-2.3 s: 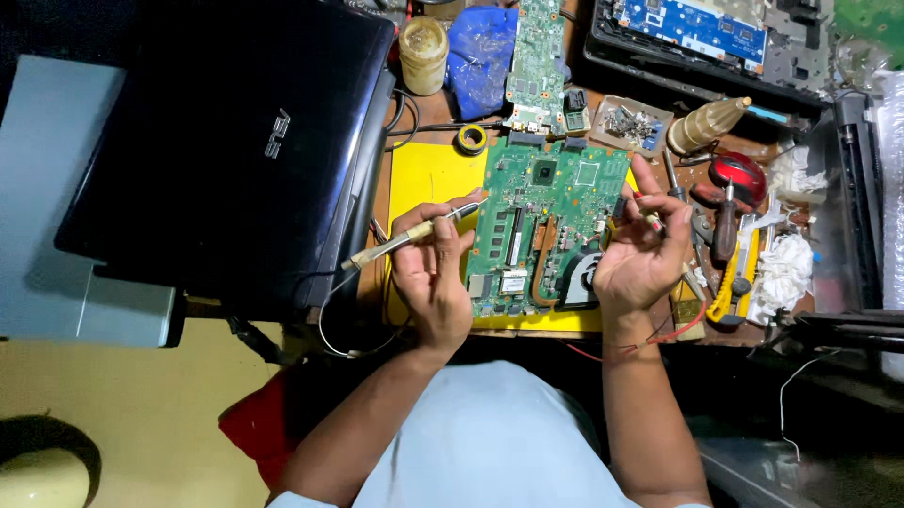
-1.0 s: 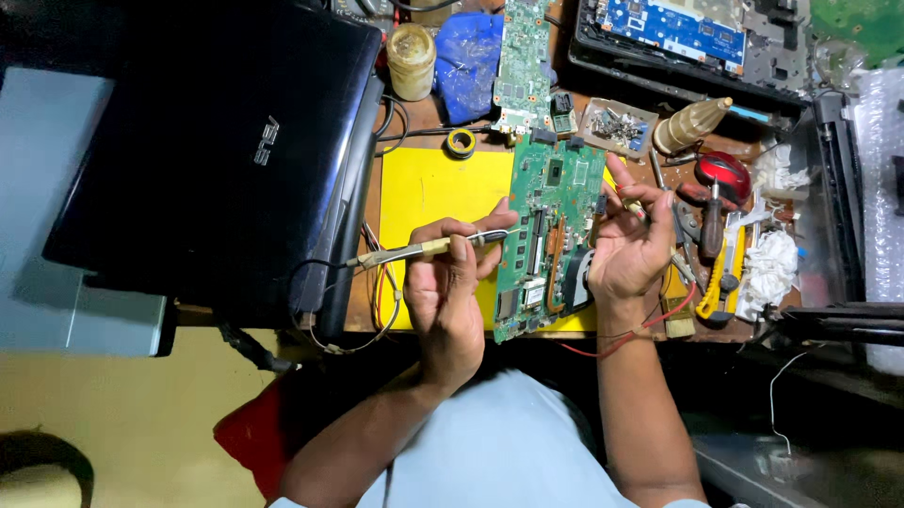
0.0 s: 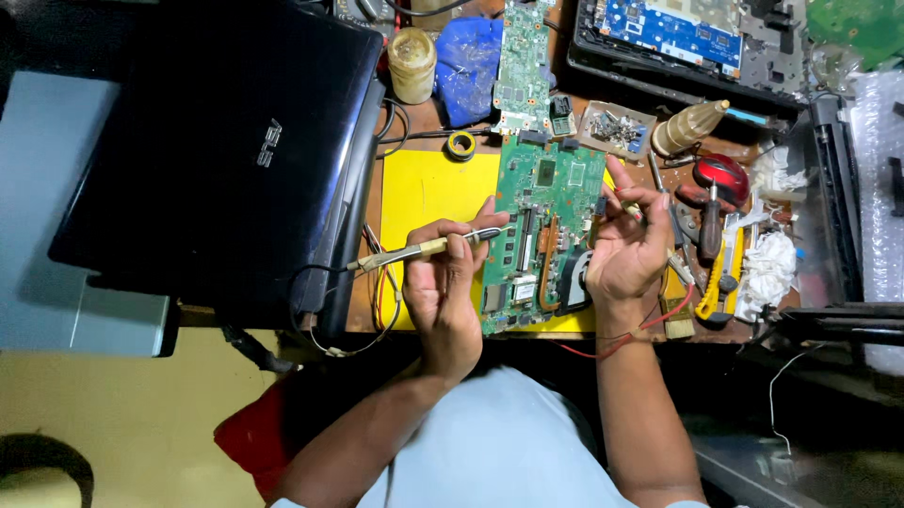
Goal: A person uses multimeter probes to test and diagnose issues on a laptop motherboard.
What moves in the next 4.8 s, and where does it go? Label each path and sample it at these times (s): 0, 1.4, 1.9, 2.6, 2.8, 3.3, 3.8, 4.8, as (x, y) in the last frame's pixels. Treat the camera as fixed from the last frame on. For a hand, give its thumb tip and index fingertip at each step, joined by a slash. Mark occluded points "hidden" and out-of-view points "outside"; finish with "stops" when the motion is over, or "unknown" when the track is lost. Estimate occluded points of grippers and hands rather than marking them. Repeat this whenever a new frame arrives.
green laptop motherboard with fan: (544, 234) (536, 226) (533, 226) (526, 226) (520, 226) (517, 230) stops
multimeter probe with black lead: (428, 247) (412, 231) (413, 227) (416, 222) (420, 221) (427, 228) stops
multimeter probe with red lead: (654, 234) (648, 253) (645, 254) (631, 244) (626, 234) (616, 229) (611, 232) (624, 231)
left hand: (460, 243)/(468, 232) (439, 222)/(450, 216) (439, 218)/(450, 213) (444, 212)/(454, 207) (444, 213)/(453, 208) (452, 220)/(460, 216) (453, 220)/(462, 218) (460, 213)/(468, 212)
right hand: (662, 207)/(624, 207) (657, 217)/(622, 217) (654, 217)/(616, 216) (639, 207)/(598, 209) (631, 197)/(592, 202) (608, 187)/(569, 194) (605, 188)/(566, 195) (621, 188)/(577, 190)

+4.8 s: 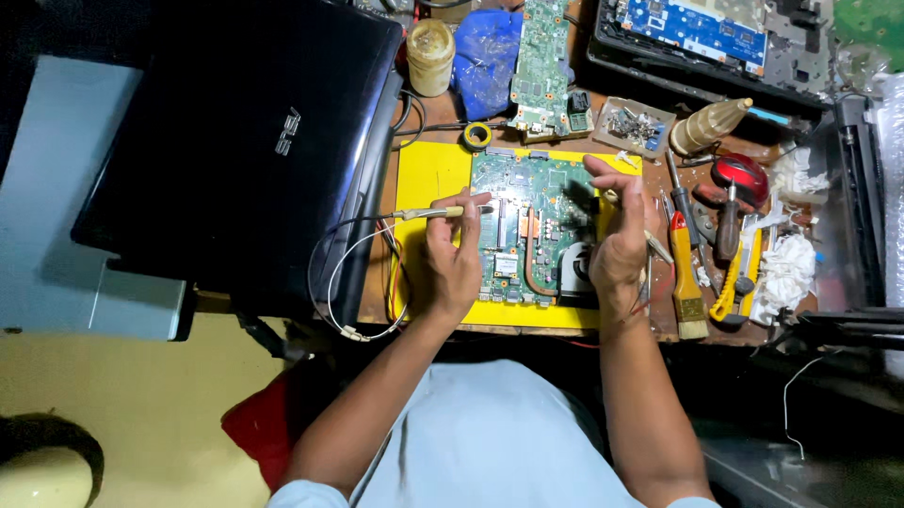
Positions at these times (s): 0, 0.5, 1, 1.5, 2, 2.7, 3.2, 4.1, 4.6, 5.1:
multimeter probe with black lead: (444, 212) (443, 259) (437, 267) (443, 272) (446, 270) (444, 268) (444, 267) (443, 268) (444, 266) (467, 252)
multimeter probe with red lead: (638, 226) (579, 291) (540, 307) (534, 308) (532, 307) (531, 306) (530, 307) (532, 306) (547, 304) (584, 291)
left hand: (473, 203)/(481, 203) (470, 262)/(470, 255) (460, 272)/(463, 268) (469, 276)/(470, 274) (469, 274)/(471, 274) (467, 273)/(470, 271) (468, 274)/(469, 274) (467, 278)/(468, 276) (467, 276)/(469, 277) (492, 262)/(493, 260)
right hand: (637, 182)/(592, 183) (586, 272)/(526, 254) (495, 294)/(494, 284) (492, 288)/(491, 283) (492, 285)/(488, 279) (491, 286)/(488, 280) (491, 285)/(489, 279) (492, 290)/(487, 284) (499, 289)/(497, 284) (530, 273)/(535, 272)

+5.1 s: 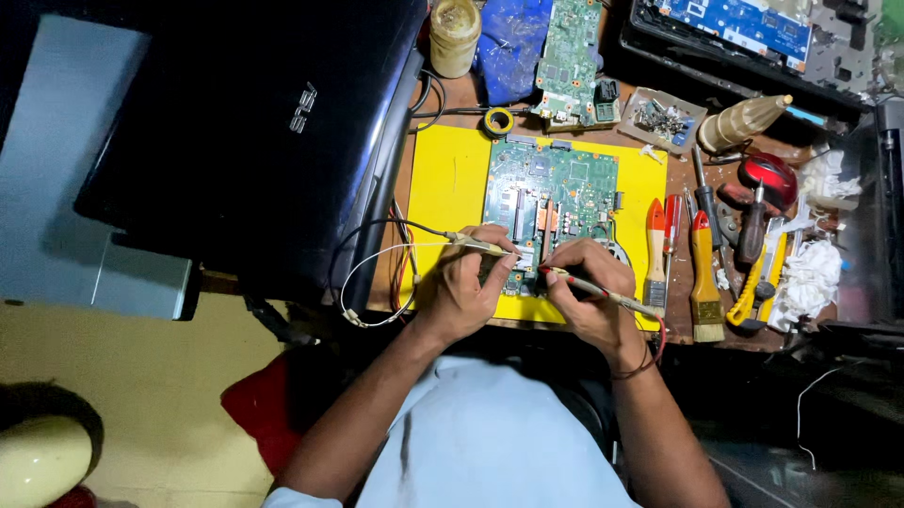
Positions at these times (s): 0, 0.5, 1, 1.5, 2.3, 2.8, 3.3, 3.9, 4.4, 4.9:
green laptop motherboard with fan: (549, 220) (549, 220) (549, 220) (549, 220) (549, 220) (549, 220) (569, 208) (596, 205) (537, 227) (551, 220)
multimeter probe with black lead: (482, 246) (467, 243) (475, 244) (478, 246) (480, 244) (453, 234) (455, 205) (463, 202) (457, 186) (484, 193)
multimeter probe with red lead: (602, 292) (598, 294) (579, 291) (571, 291) (571, 291) (595, 282) (556, 304) (689, 318) (634, 280) (623, 274)
left hand: (507, 257)/(508, 256) (496, 254)/(499, 249) (496, 263)/(497, 262) (501, 262)/(499, 263) (501, 262)/(499, 265) (492, 240)/(490, 239) (495, 206)/(492, 200) (495, 206)/(487, 204) (496, 188)/(492, 187) (522, 203)/(523, 207)
right hand: (546, 270)/(551, 270) (543, 273)/(547, 275) (528, 280)/(529, 278) (524, 280)/(524, 286) (529, 282)/(536, 295) (573, 248)/(558, 231) (520, 284)/(557, 229) (661, 249)/(658, 231) (605, 257)/(608, 236) (614, 247)/(615, 231)

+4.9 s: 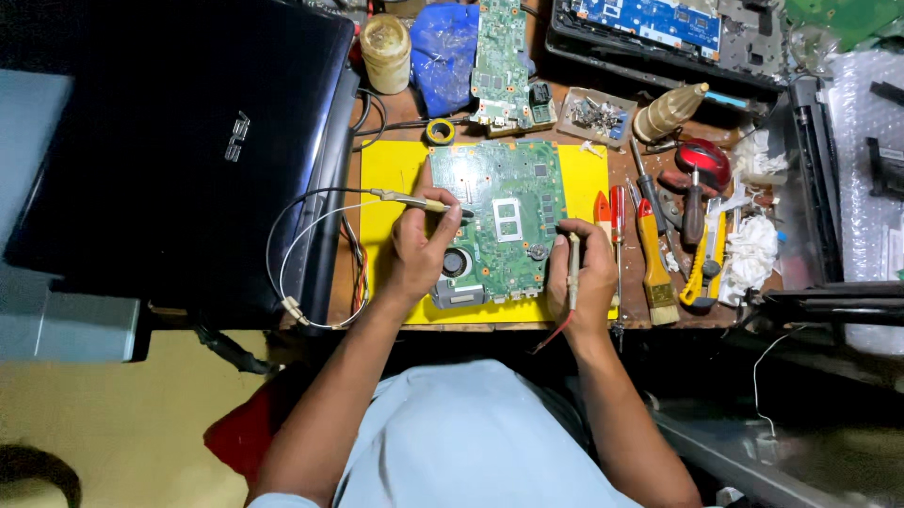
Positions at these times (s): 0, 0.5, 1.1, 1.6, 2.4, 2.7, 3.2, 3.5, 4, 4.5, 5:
green laptop motherboard with fan: (497, 223) (510, 220) (535, 211) (505, 220) stops
multimeter probe with black lead: (424, 203) (397, 205) (407, 202) (379, 208) (451, 242) (454, 248) (467, 252) (467, 253) (469, 252) (469, 252) (453, 246)
multimeter probe with red lead: (573, 268) (590, 276) (616, 282) (572, 275) (573, 295) (569, 288) (562, 289) (562, 289) (561, 289) (560, 289) (580, 282)
left hand: (462, 210)/(463, 213) (430, 202)/(429, 198) (433, 202)/(438, 202) (404, 200)/(409, 197) (487, 235)/(487, 229) (482, 249)/(483, 245) (490, 255)/(492, 254) (491, 258)/(491, 258) (492, 257)/(492, 257) (493, 258)/(492, 256) (481, 249)/(483, 245)
right hand: (562, 243)/(561, 227) (577, 246)/(583, 229) (602, 244)/(612, 238) (564, 248)/(569, 231) (545, 260)/(555, 242) (519, 273)/(516, 265) (514, 271)/(511, 263) (515, 271)/(512, 261) (514, 270)/(511, 261) (513, 270)/(510, 262) (543, 257)/(533, 248)

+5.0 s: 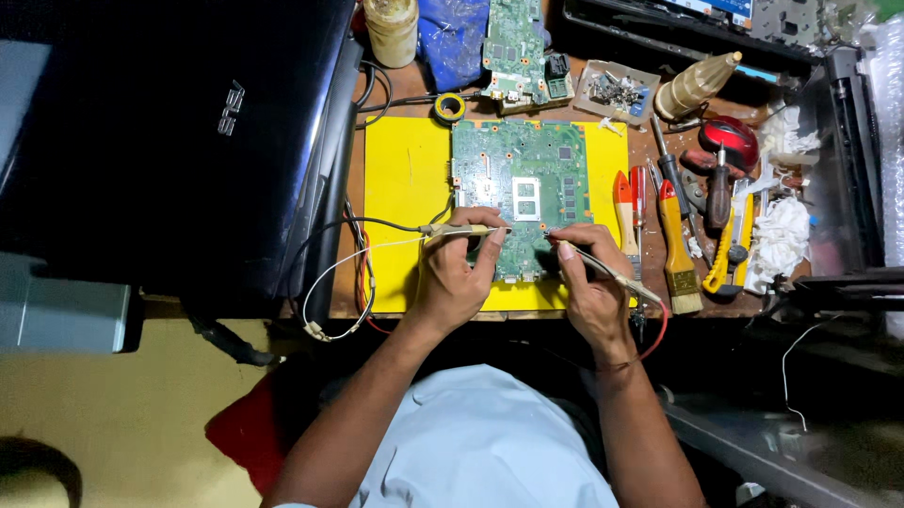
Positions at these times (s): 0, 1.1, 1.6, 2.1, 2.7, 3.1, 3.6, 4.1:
multimeter probe with black lead: (468, 230) (485, 234) (485, 236) (485, 235) (472, 230) (455, 226) (447, 240) (448, 243)
multimeter probe with red lead: (603, 268) (582, 270) (581, 269) (581, 268) (601, 267) (582, 263) (588, 268) (595, 270)
right hand: (564, 242)/(552, 232) (538, 246)/(532, 235) (539, 246)/(533, 232) (538, 245)/(533, 231) (563, 238)/(553, 228) (581, 220)/(588, 189) (591, 228)/(593, 197) (595, 233)/(599, 201)

